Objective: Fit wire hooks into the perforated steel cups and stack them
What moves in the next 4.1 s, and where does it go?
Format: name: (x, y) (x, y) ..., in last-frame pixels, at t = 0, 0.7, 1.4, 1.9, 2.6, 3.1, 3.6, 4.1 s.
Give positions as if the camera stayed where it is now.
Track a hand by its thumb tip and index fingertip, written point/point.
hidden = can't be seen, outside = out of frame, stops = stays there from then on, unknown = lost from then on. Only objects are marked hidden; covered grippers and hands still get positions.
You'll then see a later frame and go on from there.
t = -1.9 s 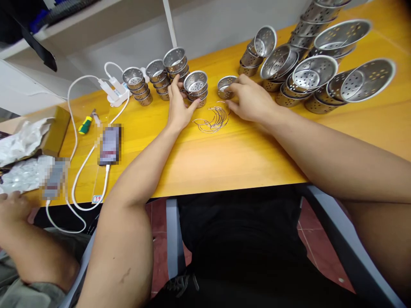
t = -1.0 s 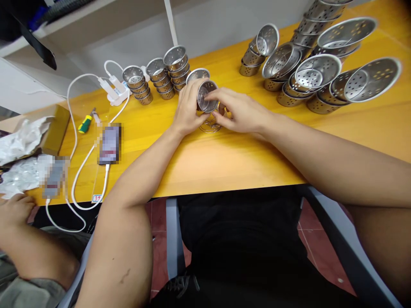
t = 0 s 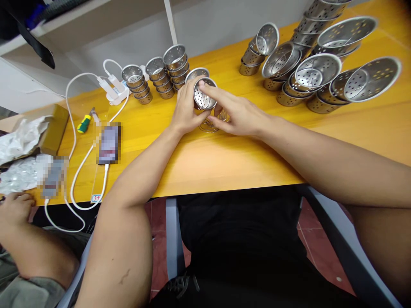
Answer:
perforated steel cup: (205, 94) (208, 97) (209, 97) (208, 95) (198, 86) (203, 88) (190, 82) (193, 86)
left hand: (212, 108)/(205, 78) (212, 113)/(209, 83) (214, 111)/(211, 83) (213, 110)/(208, 80) (205, 100)/(195, 75) (208, 105)/(198, 75) (197, 93)/(188, 75) (202, 98)/(192, 67)
right hand: (207, 124)/(194, 89) (208, 114)/(204, 102) (207, 112)/(206, 102) (213, 111)/(203, 94) (211, 124)/(215, 114) (208, 127)/(202, 93) (210, 121)/(203, 90) (207, 127)/(198, 91)

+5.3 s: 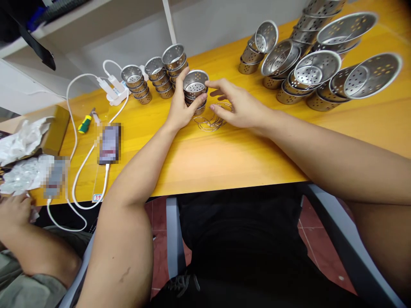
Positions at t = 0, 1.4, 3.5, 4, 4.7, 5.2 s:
perforated steel cup: (195, 84) (182, 78) (201, 58) stops
stack of perforated steel cups: (197, 100) (185, 92) (201, 75) stops
perforated steel cup: (317, 69) (317, 69) hidden (307, 75) (222, 90) (237, 76)
perforated steel cup: (295, 87) (295, 87) hidden (286, 91) (215, 102) (228, 88)
perforated steel cup: (286, 97) (286, 97) hidden (279, 102) (212, 110) (225, 97)
pile of curved wire hooks: (211, 121) (211, 121) (211, 121) (211, 121) (211, 121) (219, 132)
left hand: (202, 99)/(189, 61) (193, 94)/(177, 78) (200, 111)/(204, 102) (203, 112)/(204, 103) (210, 117)/(212, 97) (222, 132)/(230, 119)
right hand: (205, 116)/(198, 88) (206, 124)/(200, 96) unknown

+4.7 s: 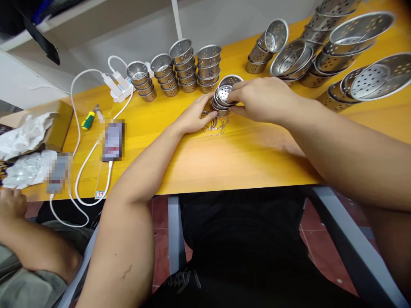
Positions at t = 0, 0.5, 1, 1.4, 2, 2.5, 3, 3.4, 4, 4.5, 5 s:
perforated steel cup: (229, 89) (244, 74) (227, 80) (210, 92) (212, 92) (216, 93) (216, 93) (214, 91) (191, 79) (218, 89) (239, 84)
perforated steel cup: (221, 101) (235, 87) (223, 96) hidden hidden hidden hidden hidden (207, 97) (205, 95) (203, 94)
perforated steel cup: (218, 110) (231, 97) (222, 103) hidden hidden hidden hidden hidden (206, 110) hidden hidden
pile of curved wire hooks: (218, 123) (226, 131) (224, 137) stops
left hand: (215, 116)/(217, 96) (227, 132)/(235, 119) (220, 105)/(218, 93) (215, 110)/(210, 79) (223, 107)/(216, 78) (221, 108)/(217, 77) (222, 111)/(218, 77) (220, 108)/(215, 76) (200, 85)/(193, 64) (221, 111)/(213, 76) (213, 107)/(197, 79)
right hand: (231, 108)/(227, 108) (245, 93)/(239, 94) (234, 97)/(223, 99) (212, 112)/(205, 109) (219, 109)/(212, 108) (217, 105)/(207, 103) (219, 104)/(209, 102) (224, 105)/(208, 100) (227, 134)/(228, 128) (217, 116)/(215, 69) (228, 101)/(238, 75)

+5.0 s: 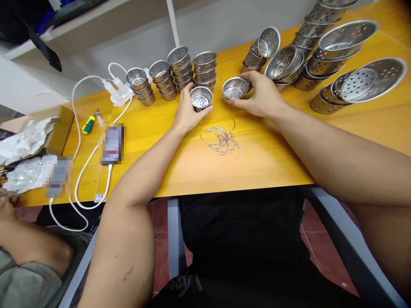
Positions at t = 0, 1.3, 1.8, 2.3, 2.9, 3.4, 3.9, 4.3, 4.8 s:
perforated steel cup: (235, 88) (228, 99) stops
perforated steel cup: (201, 98) (214, 99) (214, 98) (207, 95) (203, 86) (221, 98) (236, 83) (233, 88) (230, 85)
perforated steel cup: hidden hidden hidden hidden (196, 105) (199, 104) (201, 104) (203, 97) (212, 100)
left hand: (211, 110)/(194, 84) (221, 118)/(217, 85) (219, 117)/(215, 85) (217, 110)/(207, 81) (208, 100)/(196, 71) (220, 116)/(217, 86) (207, 113)/(194, 89) (209, 109)/(199, 84) (219, 115)/(216, 87)
right hand: (225, 104)/(234, 79) (214, 116)/(205, 99) (214, 112)/(206, 100) (215, 113)/(210, 89) (215, 122)/(215, 116) (213, 118)/(211, 83) (226, 93)/(229, 67) (220, 98)/(226, 79) (209, 119)/(201, 104)

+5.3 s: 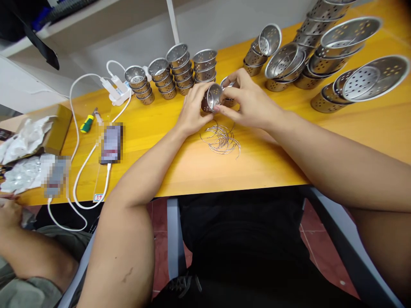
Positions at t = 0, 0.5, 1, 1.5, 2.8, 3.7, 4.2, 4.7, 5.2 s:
perforated steel cup: (213, 98) (213, 98) (212, 98) (200, 91) (200, 93) (199, 92) (212, 92) (231, 78) (236, 78)
left hand: (219, 114)/(216, 85) (219, 114)/(215, 86) (218, 112)/(212, 86) (210, 100)/(197, 80) (209, 105)/(196, 84) (210, 104)/(197, 84) (215, 112)/(210, 82) (219, 115)/(212, 82) (214, 110)/(210, 84)
right hand: (210, 116)/(204, 100) (214, 107)/(205, 97) (215, 105)/(208, 98) (212, 134)/(212, 128) unknown

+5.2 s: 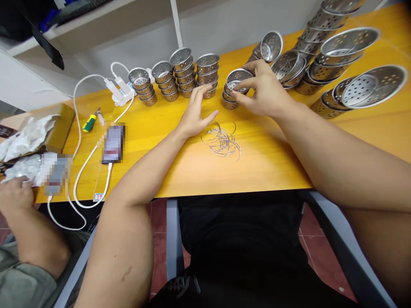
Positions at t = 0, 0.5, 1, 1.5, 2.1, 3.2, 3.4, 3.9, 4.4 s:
nested perforated steel cups: (288, 68) (288, 68) (283, 67) (283, 59) (217, 98) (210, 101) (209, 101) (209, 102) (193, 90)
left hand: (216, 113)/(212, 87) (215, 115)/(212, 89) (213, 115)/(213, 91) (213, 115)/(212, 92) (217, 118)/(211, 78) (211, 119)/(212, 86) (211, 120)/(213, 85) (211, 121)/(214, 84) (201, 99)/(194, 74)
right hand: (227, 96)/(229, 91) (227, 93)/(227, 85) (264, 88)/(274, 70) (268, 80)/(274, 65) (209, 118)/(213, 107) (217, 115)/(217, 106) (221, 113)/(219, 106) (224, 114)/(224, 108) (221, 124)/(222, 114)

